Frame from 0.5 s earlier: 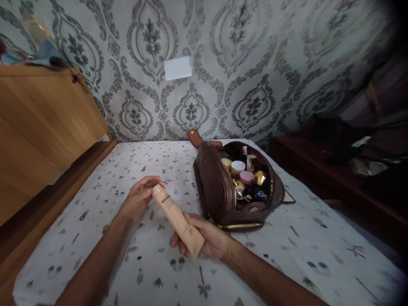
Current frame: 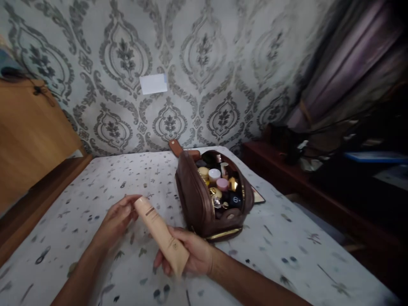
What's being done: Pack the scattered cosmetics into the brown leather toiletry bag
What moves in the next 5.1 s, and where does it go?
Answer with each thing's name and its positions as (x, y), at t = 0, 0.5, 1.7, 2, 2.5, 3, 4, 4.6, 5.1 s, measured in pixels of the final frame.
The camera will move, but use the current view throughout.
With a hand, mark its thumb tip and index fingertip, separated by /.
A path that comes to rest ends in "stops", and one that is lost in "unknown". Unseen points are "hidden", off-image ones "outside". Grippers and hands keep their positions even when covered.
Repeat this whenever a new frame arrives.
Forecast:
peach cosmetic tube: (161, 235) (157, 241) (157, 235) (156, 233) (149, 228) (150, 228) (145, 230) (142, 226) (197, 197)
left hand: (133, 204)/(141, 198) (136, 209)/(139, 204) (136, 208)/(145, 203) (139, 212)/(147, 207) (134, 205)/(138, 206) (131, 202)/(142, 201) (131, 204)/(136, 205) (121, 197)/(139, 203) unknown
right hand: (166, 224)/(151, 244) (161, 226)/(147, 251) (165, 229)/(153, 232) (163, 230)/(151, 231) (165, 250)/(150, 232) (162, 246)/(151, 234) (149, 274)/(151, 224) (161, 268)/(146, 233) (227, 267)/(185, 197)

